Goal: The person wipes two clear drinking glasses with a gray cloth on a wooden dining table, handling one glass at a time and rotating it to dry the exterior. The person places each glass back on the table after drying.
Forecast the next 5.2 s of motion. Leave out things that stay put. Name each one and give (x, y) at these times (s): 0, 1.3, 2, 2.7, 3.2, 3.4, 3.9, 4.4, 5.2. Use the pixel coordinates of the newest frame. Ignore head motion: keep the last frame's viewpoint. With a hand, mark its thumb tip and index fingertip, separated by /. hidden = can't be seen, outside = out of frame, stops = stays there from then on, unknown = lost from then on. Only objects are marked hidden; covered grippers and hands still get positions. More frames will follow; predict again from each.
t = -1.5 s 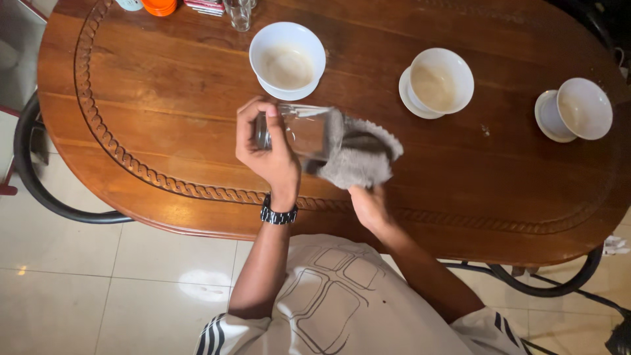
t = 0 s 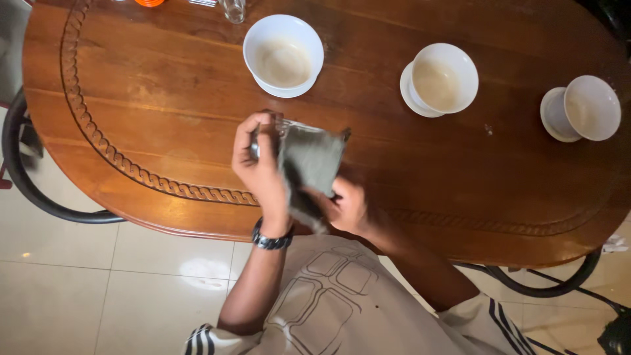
clear drinking glass: (291, 148) (316, 89) (291, 117) (320, 132) (322, 119) (319, 115) (319, 123) (307, 113) (327, 115)
gray cloth: (311, 166) (326, 124) (316, 175) (346, 159) (333, 165) (326, 156) (335, 143) (332, 138) (342, 140)
left hand: (265, 121)/(270, 116) (321, 143)/(290, 96) (273, 137)/(283, 104) (334, 149)/(320, 108) (290, 126)/(317, 104) (283, 123)/(308, 95) (331, 131)/(319, 104) (303, 130)/(304, 102) (319, 130)/(322, 105)
right hand: (312, 196)/(317, 187) (337, 161)/(326, 125) (327, 184)/(323, 152) (346, 166)/(358, 120) (328, 179)/(352, 124) (322, 182)/(343, 128) (346, 140)/(353, 99) (341, 133)/(340, 90) (345, 142)/(362, 99)

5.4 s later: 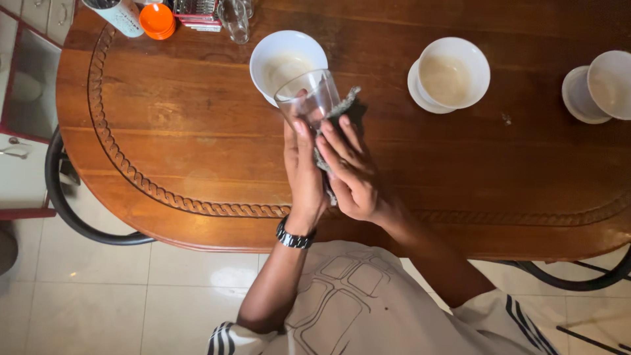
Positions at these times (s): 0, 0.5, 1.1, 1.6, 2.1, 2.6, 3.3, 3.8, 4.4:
clear drinking glass: (311, 104) (300, 110) (334, 137) (315, 145) (294, 126) (296, 137) (315, 143) (338, 166) (375, 161)
gray cloth: (333, 128) (357, 155) (371, 139) (346, 153) (339, 107) (329, 119) (336, 147) (384, 165) (397, 150)
left hand: (298, 126)/(303, 96) (285, 126)/(283, 94) (352, 159)/(305, 104) (340, 157)/(291, 115) (325, 136)/(263, 110) (326, 140)/(271, 113) (344, 158)/(290, 120) (362, 186)/(334, 144) (372, 179)/(352, 152)
right hand: (332, 164)/(318, 132) (363, 142)/(370, 113) (386, 131)/(373, 88) (364, 151)/(343, 120) (331, 156)/(331, 111) (332, 151)/(330, 108) (346, 93)/(333, 102) (358, 116)/(351, 126) (427, 119)/(411, 97)

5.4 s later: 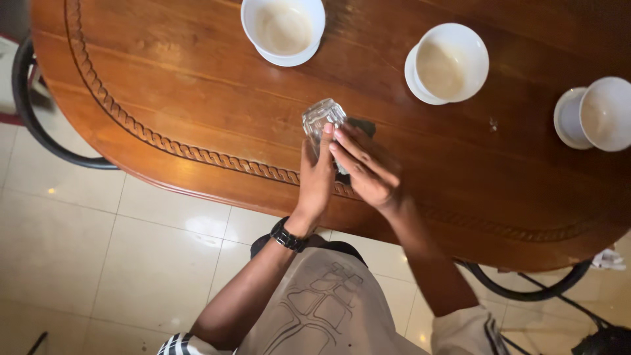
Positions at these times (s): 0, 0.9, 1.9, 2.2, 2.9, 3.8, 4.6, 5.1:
clear drinking glass: (325, 128) (328, 146) (219, 140) (194, 128) (173, 59) (138, 88) (137, 90) (138, 56)
gray cloth: (355, 143) (348, 165) (283, 119) (259, 84) (247, 87) (228, 15) (238, 16) (194, 71)
left hand: (325, 130)/(332, 127) (313, 129)/(324, 125) (247, 155)/(227, 132) (221, 141)/(205, 120) (200, 80)/(183, 55) (161, 108)/(143, 90) (161, 111)/(144, 95) (168, 81)/(148, 56)
right hand: (350, 147)/(339, 140) (346, 154)/(347, 147) (283, 111)/(287, 102) (264, 95)/(265, 75) (254, 105)/(244, 92) (233, 44)/(225, 12) (240, 42)/(233, 11) (207, 100)/(191, 83)

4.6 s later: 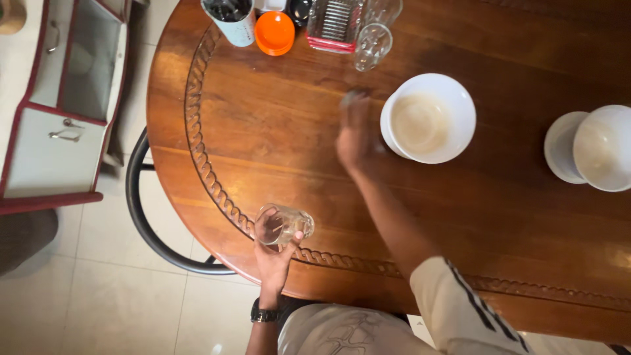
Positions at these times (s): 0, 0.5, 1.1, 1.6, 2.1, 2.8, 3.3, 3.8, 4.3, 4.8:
clear drinking glass: (285, 225) (295, 198) (371, 98) (375, 89) (378, 88) (378, 86) (381, 90) stops
clear drinking glass: (372, 46) (372, 46) (372, 46) (372, 46) (372, 46) (372, 46) (372, 46) (377, 43) (391, 22) (369, 101)
gray cloth: (352, 101) (318, 174) (383, 167) (383, 166) (384, 165) (384, 165) (384, 165) (384, 165) (384, 165) (385, 190)
left hand: (300, 235)/(273, 212) (314, 208)/(283, 177) (380, 115)/(367, 87) (382, 107)/(366, 76) (384, 107)/(365, 74) (381, 108)/(364, 75) (357, 73)/(363, 32) (365, 63)/(377, 21) (379, 49)/outside (331, 94)/(314, 51)
right hand: (350, 125)/(348, 97) (327, 199)/(315, 187) (376, 193)/(378, 168) (376, 194)/(376, 168) (377, 195)/(377, 168) (377, 194)/(378, 167) (377, 194)/(379, 167) (375, 193)/(378, 167) (377, 191)/(379, 165) (394, 191)/(400, 182)

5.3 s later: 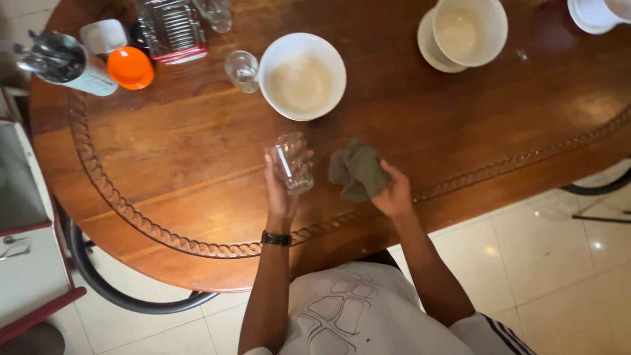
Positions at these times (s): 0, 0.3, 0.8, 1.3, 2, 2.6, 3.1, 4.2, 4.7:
clear drinking glass: (293, 163) (344, 159) (393, 161) (433, 173) (502, 186) (567, 212) (622, 211) (567, 168) (548, 144)
gray cloth: (358, 171) (391, 168) (437, 166) (488, 168) (514, 152) (543, 172) (522, 199) outside (616, 154)
left hand: (266, 155)/(286, 138) (328, 148)/(336, 133) (380, 148)/(386, 132) (412, 155)/(430, 153) (486, 164)/(501, 164) (547, 190)/(543, 176) (528, 204)/(521, 176) outside outside/(588, 133)
right hand: (385, 162)/(369, 154) (402, 183)/(407, 149) (475, 153)/(443, 145) (501, 159)/(488, 151) (565, 186)/(574, 156) (577, 239)/(587, 221) (612, 227)/(622, 222) (579, 163)/(582, 151) (587, 146)/(578, 133)

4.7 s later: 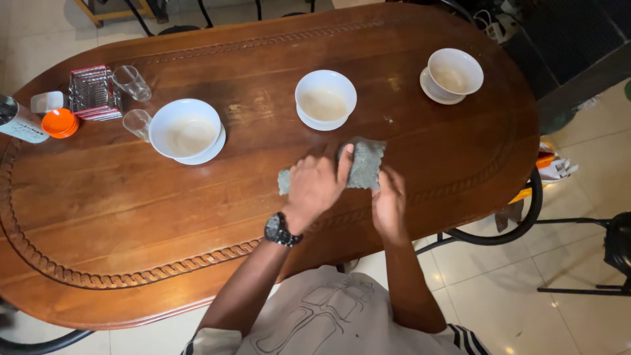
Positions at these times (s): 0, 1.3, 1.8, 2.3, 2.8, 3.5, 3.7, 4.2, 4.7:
clear drinking glass: (357, 170) (359, 170) (358, 158) (369, 167) (365, 171) (359, 176) (372, 179) stops
gray cloth: (357, 165) (337, 193) (344, 149) (368, 159) (362, 147) (341, 199) (369, 164) stops
left hand: (355, 154)/(338, 150) (342, 170)/(344, 152) (346, 165)/(353, 135) (360, 165)/(361, 132) (375, 175)/(377, 141) (346, 165)/(344, 160) (364, 183)/(359, 148) (371, 176)/(365, 141) (365, 170)/(363, 140)
right hand: (385, 171)/(382, 162) (384, 174)/(364, 174) (383, 162)/(370, 158) (387, 164)/(376, 157) (398, 168)/(396, 158) (385, 177)/(364, 179) (386, 171)/(380, 162) (386, 172)/(385, 162) (382, 167)/(374, 173)

